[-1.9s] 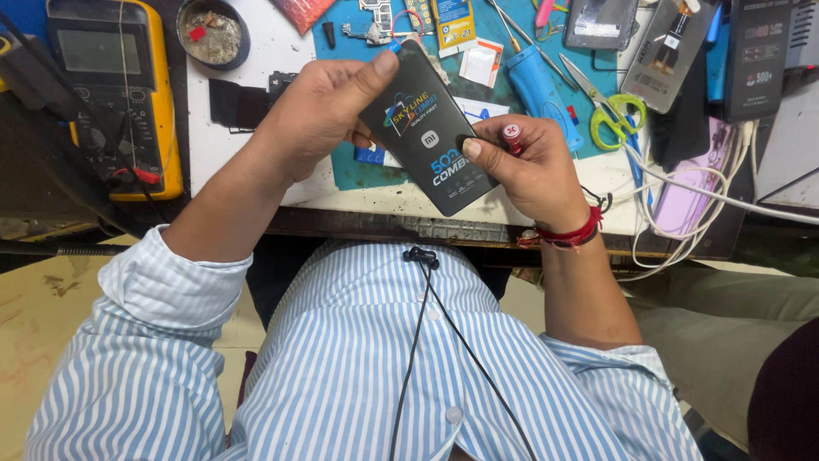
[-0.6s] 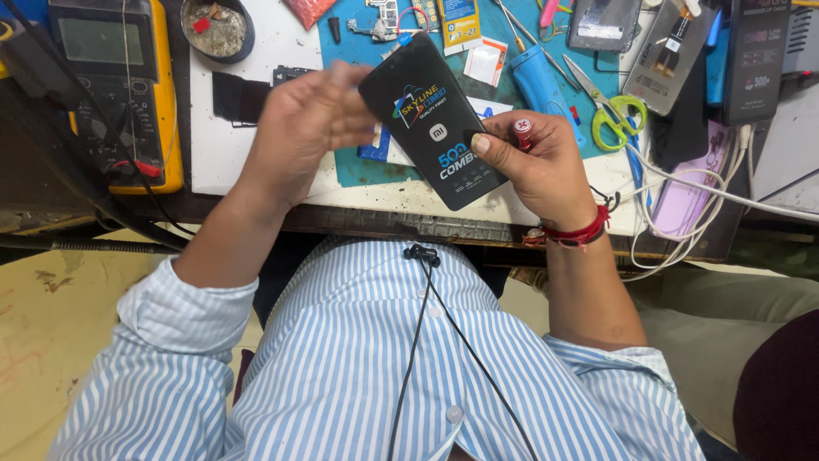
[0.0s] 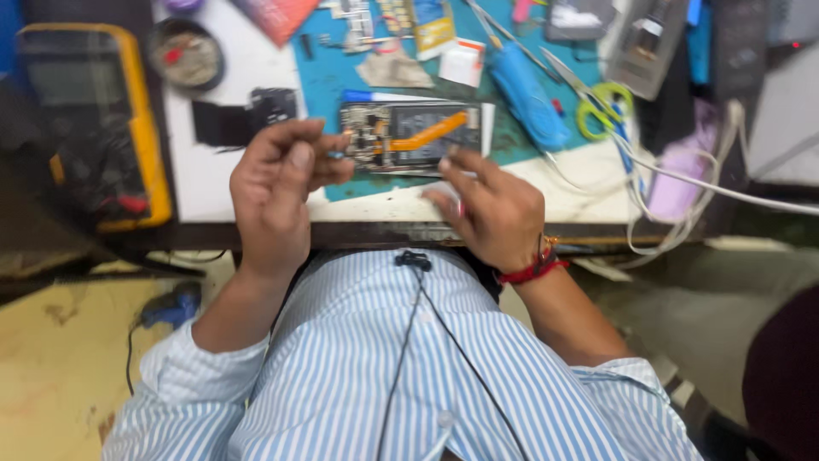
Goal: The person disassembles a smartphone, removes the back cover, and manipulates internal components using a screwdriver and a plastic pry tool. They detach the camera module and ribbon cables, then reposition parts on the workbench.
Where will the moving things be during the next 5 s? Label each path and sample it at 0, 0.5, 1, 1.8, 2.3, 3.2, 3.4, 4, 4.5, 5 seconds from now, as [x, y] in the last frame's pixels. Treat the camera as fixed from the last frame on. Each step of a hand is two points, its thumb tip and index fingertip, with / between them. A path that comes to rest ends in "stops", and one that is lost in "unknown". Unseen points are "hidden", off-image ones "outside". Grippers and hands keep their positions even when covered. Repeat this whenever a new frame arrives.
red precision screwdriver: [456, 205] hidden hidden [539, 296] [511, 283] [622, 66] [598, 94] [505, 148] [507, 141] [508, 137]
blue electric glue remover tool: [527, 96] [527, 96] [527, 96] [527, 96] [527, 96] [587, 29] [585, 35] stops
left hand: [293, 150]/[312, 129] [371, 182]/[377, 167] [367, 199]/[371, 188] [380, 208]/[372, 202] [385, 210]/[376, 205] [384, 210]/[378, 206] [385, 210]/[379, 205] [387, 209]/[380, 204] [386, 208]/[379, 204] [400, 209]/[376, 199]
right hand: [443, 202]/[453, 177] outside [788, 211]/[768, 223] [524, 271]/[526, 278] [494, 260]/[498, 255] [601, 55]/[626, 27] [582, 82]/[593, 71] [487, 136]/[498, 121] [499, 137]/[506, 112] [494, 133]/[511, 107]

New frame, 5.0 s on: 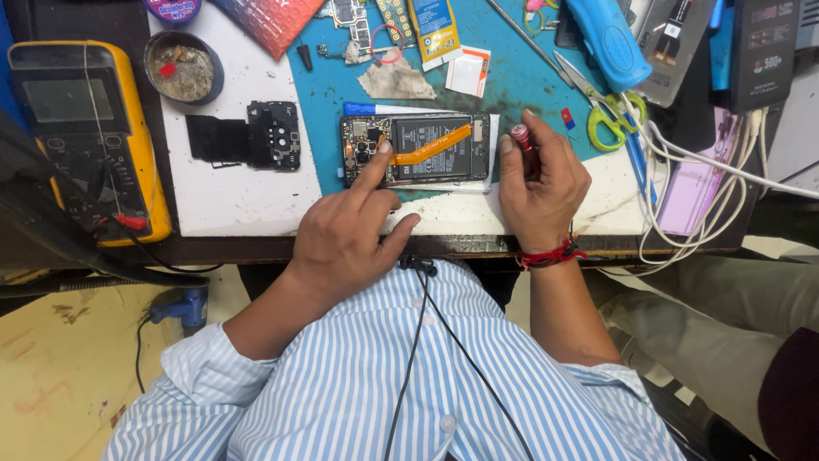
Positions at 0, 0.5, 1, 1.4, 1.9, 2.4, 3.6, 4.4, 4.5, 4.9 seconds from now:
red precision screwdriver: [525, 143] [522, 143] [518, 144] [520, 144] [522, 145] [523, 145] [525, 150] [452, 243] [448, 248] [427, 264]
black motherboard cover with graphite flap: [246, 137] [246, 137] [246, 137] [246, 137] [246, 137] hidden [291, 138] [261, 143] stops
left hand: [412, 218]/[388, 208] [424, 220]/[392, 196] [430, 215]/[391, 182] [433, 213]/[390, 182] [345, 156]/[317, 131] [270, 85]/[259, 88] [277, 85]/[276, 85] [396, 212]/[411, 205] [397, 215]/[413, 206] [406, 231]/[413, 220]
right hand: [509, 139]/[528, 113] [503, 139]/[523, 113] [499, 140]/[519, 116] [501, 139]/[521, 116] [506, 140]/[525, 117] [504, 139]/[522, 118] [507, 144]/[519, 127] [420, 215]/[425, 199] [422, 217]/[424, 202] [422, 237]/[416, 211]

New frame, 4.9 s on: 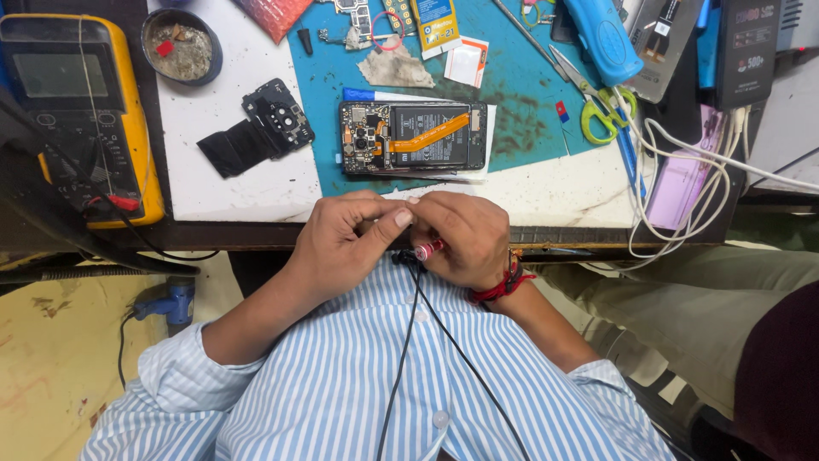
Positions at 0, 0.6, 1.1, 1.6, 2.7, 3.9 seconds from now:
red precision screwdriver: [429, 250] [578, 94] [572, 99] [566, 104] stops
left hand: [405, 218]/[412, 209] [389, 210]/[392, 194] [388, 208]/[393, 191] [392, 212]/[395, 194] [395, 210]/[378, 212] [190, 83]/[184, 86]
right hand: [420, 226]/[417, 198] [561, 88]/[578, 83] [594, 58]/[615, 48] [520, 185]/[539, 176] [414, 188]/[400, 154] [427, 150]/[419, 142]

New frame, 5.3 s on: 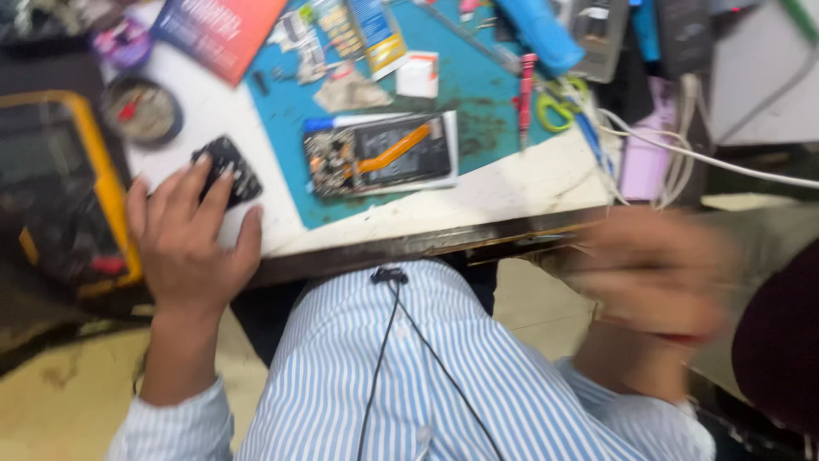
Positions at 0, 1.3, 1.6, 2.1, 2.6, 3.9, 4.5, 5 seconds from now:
black motherboard cover with graphite flap: [227, 172] [184, 181] stops
white cable: [704, 159] [704, 159] [688, 172] [682, 168] [641, 159] stops
workbench tool drawer: hidden [509, 243] [509, 243] [509, 243] [509, 243] [519, 257] [513, 239] [513, 239]
left hand: [248, 213]/[222, 181] [291, 210]/[279, 195] [291, 209]/[279, 195] [293, 210]/[282, 196] [295, 207]/[284, 193] [287, 202]/[281, 189] [286, 200]/[276, 188] [298, 207]/[286, 187]
right hand: [512, 259]/[515, 249] [534, 178]/[551, 168] [586, 154]/[586, 131] [583, 142]/[609, 137] [584, 170]/[587, 181] [470, 295]/[482, 281] outside/[798, 138] [725, 191]/[698, 205]

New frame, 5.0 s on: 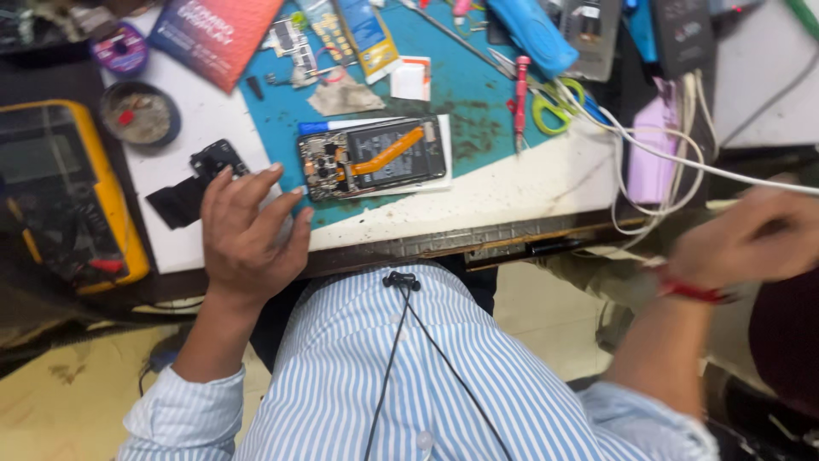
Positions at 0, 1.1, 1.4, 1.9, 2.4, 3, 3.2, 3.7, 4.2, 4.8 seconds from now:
metal tweezers: hidden hidden hidden hidden [343, 134] [398, 205] [408, 220] [425, 241] [411, 253] [414, 232]
left hand: [306, 210]/[295, 191] [370, 205]/[313, 123] [372, 183]/[333, 123] [319, 180]/[286, 147] [366, 164]/[332, 124] [411, 215]/[414, 210] [421, 231]/[424, 224] [441, 249]/[439, 244] [445, 258]/[426, 235] [450, 225]/[446, 219]
right hand: [747, 200]/[717, 214] [401, 84]/[420, 65] [427, 46]/[436, 42] [282, 88]/[269, 61] [385, 113]/[391, 100] [522, 175]/[535, 174] [533, 193]/[533, 183] [472, 229]/[475, 214] [471, 226]/[484, 206] [466, 227]/[487, 211]

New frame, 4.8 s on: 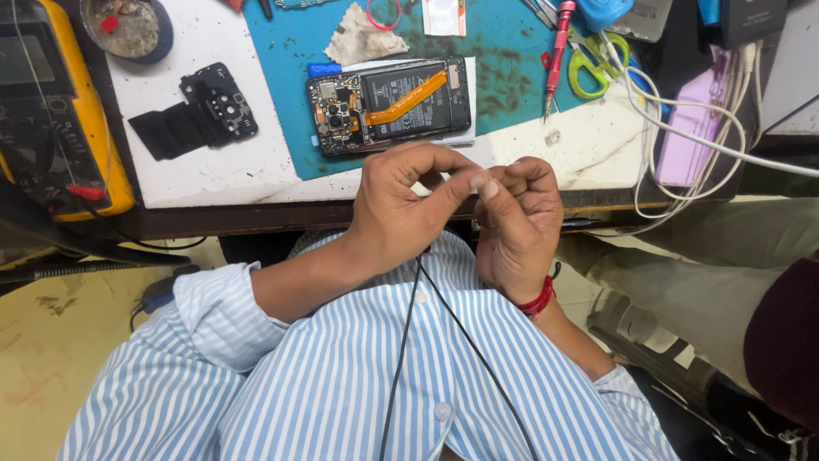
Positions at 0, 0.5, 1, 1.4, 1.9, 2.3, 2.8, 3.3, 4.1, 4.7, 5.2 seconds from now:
metal tweezers: [435, 183] [449, 182] [450, 172] [447, 185] [460, 200] [452, 189] [464, 198] [458, 202] [458, 206] [441, 193] [439, 196]
left hand: [477, 177]/[472, 172] [440, 152]/[453, 159] [458, 175]/[458, 169] [463, 185]/[463, 174] [464, 205]/[459, 197] [456, 196]/[455, 187] [462, 209]/[463, 197] [460, 209]/[459, 201] [455, 216]/[460, 209] [447, 199]/[450, 190] [444, 207]/[447, 194]
right hand: [490, 184]/[514, 169] [494, 186]/[516, 175] [494, 200]/[530, 195] [475, 192]/[518, 181] [499, 185]/[537, 179] [523, 193]/[546, 185] [477, 207]/[516, 196] [606, 168]/[609, 165] [497, 205]/[538, 197] [627, 145]/[637, 129] [542, 173]/[551, 147]

